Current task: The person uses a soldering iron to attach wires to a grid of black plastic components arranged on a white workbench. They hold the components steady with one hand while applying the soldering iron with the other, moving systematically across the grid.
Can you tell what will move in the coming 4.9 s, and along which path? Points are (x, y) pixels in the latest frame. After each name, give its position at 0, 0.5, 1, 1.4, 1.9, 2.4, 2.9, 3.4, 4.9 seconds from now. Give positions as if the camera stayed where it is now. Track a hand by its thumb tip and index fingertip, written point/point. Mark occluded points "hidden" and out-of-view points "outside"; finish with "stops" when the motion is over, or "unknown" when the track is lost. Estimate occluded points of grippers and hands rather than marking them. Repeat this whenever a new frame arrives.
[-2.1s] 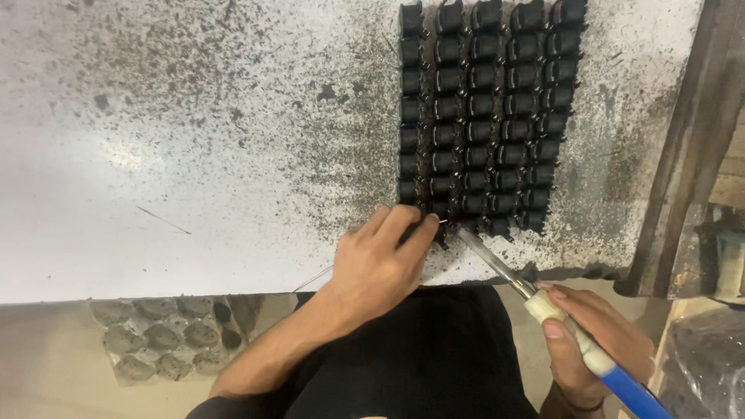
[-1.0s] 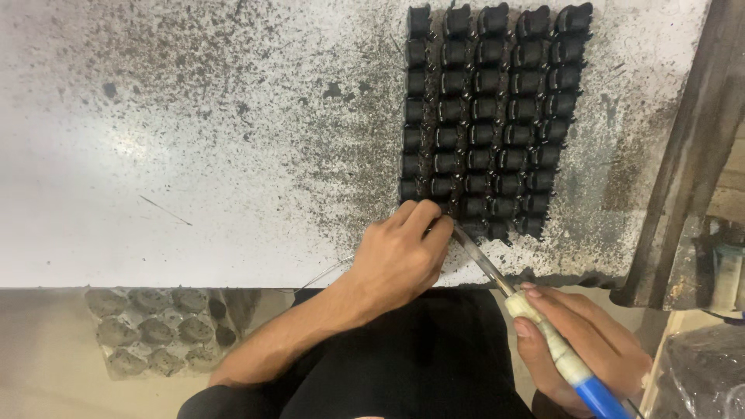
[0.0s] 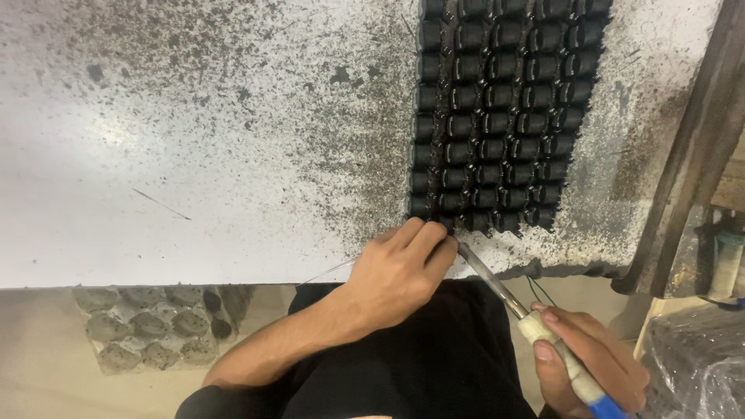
blue-handled soldering iron: (542, 338) (547, 339) (683, 344) outside hidden hidden hidden hidden hidden
cream soldering iron with teal collar: hidden hidden (741, 260) (741, 260) (623, 204) (518, 153) (532, 176) (519, 342) (532, 313)
thin solder wire: (335, 268) (348, 271) (553, 386) (561, 351) (566, 327) (480, 310) (389, 292) (292, 273) (299, 270)
left hand: (437, 265)/(446, 244) (448, 265)/(457, 242) (526, 350)/(542, 348) (494, 313)/(512, 318) (516, 326)/(543, 316) (518, 225)/(529, 210) (472, 289)/(496, 265) (382, 259)/(406, 238) (390, 247)/(414, 217)
right hand: (536, 336)/(549, 313) (540, 341)/(551, 315) (688, 345)/(686, 324) outside (687, 189)/(667, 177) (528, 97)/(493, 116) (526, 131)/(484, 158) (503, 346)/(518, 326) (518, 305)/(533, 277)

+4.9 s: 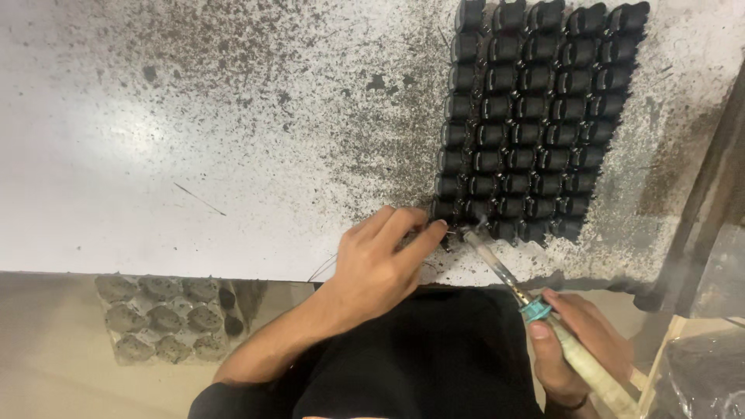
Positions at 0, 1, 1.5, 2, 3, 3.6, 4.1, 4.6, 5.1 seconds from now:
cream soldering iron with teal collar: (552, 326) (546, 332) (554, 298) (530, 305) (520, 282) (548, 277) (567, 250) (533, 253) (541, 247)
thin solder wire: (326, 267) (333, 255) (336, 250) hidden hidden hidden (465, 141) hidden hidden
left hand: (414, 250)/(441, 222) (426, 241)/(442, 217) (422, 214)/(444, 190) (435, 218)/(451, 197) (445, 196)/(458, 171) (450, 190)/(451, 178) (428, 165)/(448, 137) (432, 174)/(449, 149) (440, 176)/(452, 156)
right hand: (538, 316)/(555, 289) (523, 320)/(541, 289) (536, 288)/(552, 264) (514, 290)/(528, 266) (507, 259)/(525, 235) (533, 256)/(551, 234) (554, 234)/(568, 211) (516, 228)/(537, 205) (517, 227)/(536, 205)

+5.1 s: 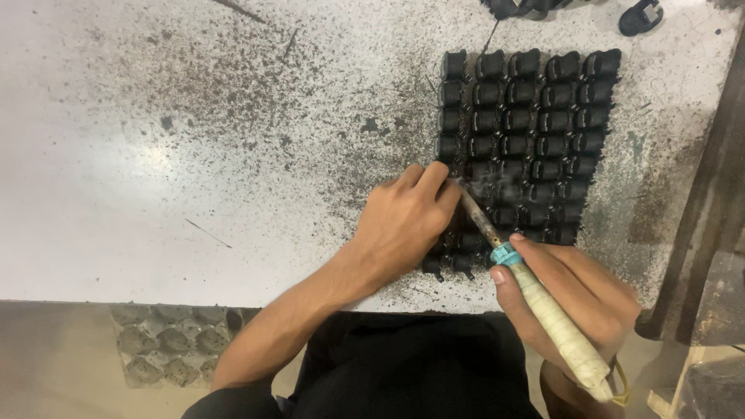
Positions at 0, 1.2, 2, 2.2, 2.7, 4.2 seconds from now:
cream soldering iron with teal collar: (527, 282) (537, 251) (566, 214) (557, 212) (591, 205) (624, 189)
thin solder wire: hidden (332, 299) (344, 281) (345, 282) (359, 296) (339, 280)
black plastic component: (454, 65) (454, 65) (454, 65) (454, 65) (454, 65) (458, 23)
left hand: (431, 212)/(441, 194) (437, 181)/(449, 161) (426, 146)/(446, 127) (432, 149)/(449, 128) (434, 157)/(453, 136) (436, 89)/(458, 84)
right hand: (501, 264)/(517, 244) (509, 229)/(529, 204) (545, 198)/(559, 177) (532, 197)/(551, 171) (560, 186)/(576, 159) (598, 170)/(615, 147)

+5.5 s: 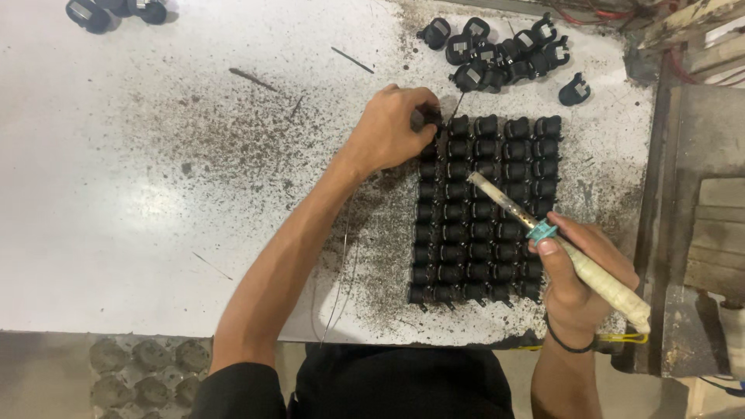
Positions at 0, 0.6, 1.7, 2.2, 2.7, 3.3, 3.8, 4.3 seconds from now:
cream soldering iron with teal collar: (561, 247) (533, 206) (551, 202) (534, 177) (529, 177) (530, 176) (608, 253) outside
thin solder wire: (346, 250) (334, 286) (334, 285) (340, 293) (342, 299) (346, 295) (352, 267) hidden
left hand: (428, 129)/(432, 112) (413, 153)/(424, 142) (421, 143)/(425, 131) (419, 140)/(427, 128) (425, 146)/(432, 134) (423, 137)/(425, 126) (421, 129)/(421, 103) (390, 134)/(400, 133)
right hand: (546, 239)/(554, 219) (514, 202)/(525, 182) (525, 189)/(531, 167) (513, 169)/(521, 152) (507, 170)/(516, 153) (508, 164)/(517, 151) (591, 234)/(602, 217) outside

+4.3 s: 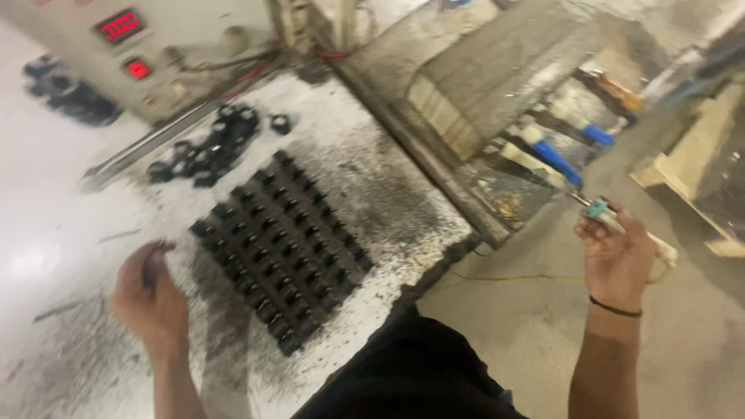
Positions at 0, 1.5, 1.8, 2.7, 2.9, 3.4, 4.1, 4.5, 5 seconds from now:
cream soldering iron with teal collar: (608, 219) (494, 185) stops
cream taped soldering iron with green cord: (520, 157) (552, 202) (419, 279) (396, 337) (387, 343) (384, 339) (382, 344) (384, 343) (377, 317)
thin solder wire: hidden (400, 337) (372, 337) (295, 339) (296, 334) hidden hidden hidden (279, 317)
left hand: (151, 255)/(163, 246) (393, 338)/(399, 331) (410, 310)/(414, 305) (286, 357)/(283, 339) (289, 354)/(282, 336) (296, 354)/(289, 337) (295, 350)/(288, 335) (293, 345)/(288, 334) (275, 335)/(269, 318)
right hand: (624, 214)/(602, 204) (548, 210)/(562, 202) (433, 293)/(436, 273) (392, 339)/(381, 319) (384, 346)/(377, 328) (382, 340)/(370, 323) (379, 351)/(374, 328) (383, 347)/(375, 325) (377, 322)/(367, 302)

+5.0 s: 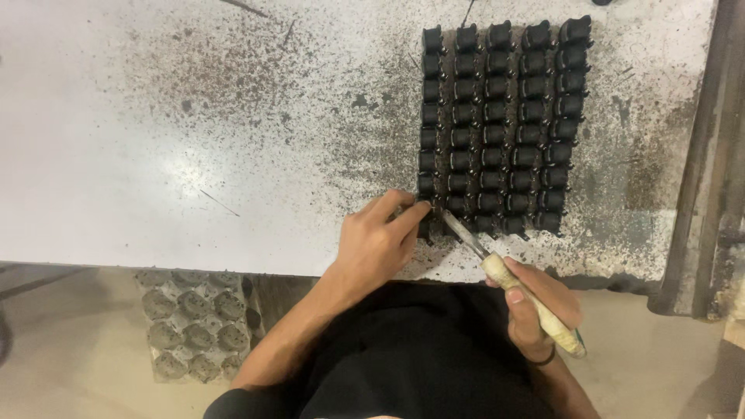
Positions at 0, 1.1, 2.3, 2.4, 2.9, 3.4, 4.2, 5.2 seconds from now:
cream taped soldering iron with green cord: (508, 280) (510, 280) (519, 253) (513, 250) (506, 250) (516, 248) (510, 247) (512, 222)
thin solder wire: (436, 208) hidden (446, 187) (441, 181) hidden hidden hidden hidden
left hand: (417, 219)/(429, 201) (418, 222)/(427, 201) (407, 205)/(423, 182) (412, 196)/(431, 170) (426, 196)/(429, 181) (423, 197)/(430, 180) (421, 193)/(430, 178) (415, 185)/(423, 168)
right hand: (514, 289)/(510, 260) (520, 288)/(518, 258) (533, 265)/(526, 238) (522, 261)/(518, 235) (515, 260)/(512, 235) (528, 258)/(521, 234) (518, 260)/(514, 234) (525, 230)/(520, 209)

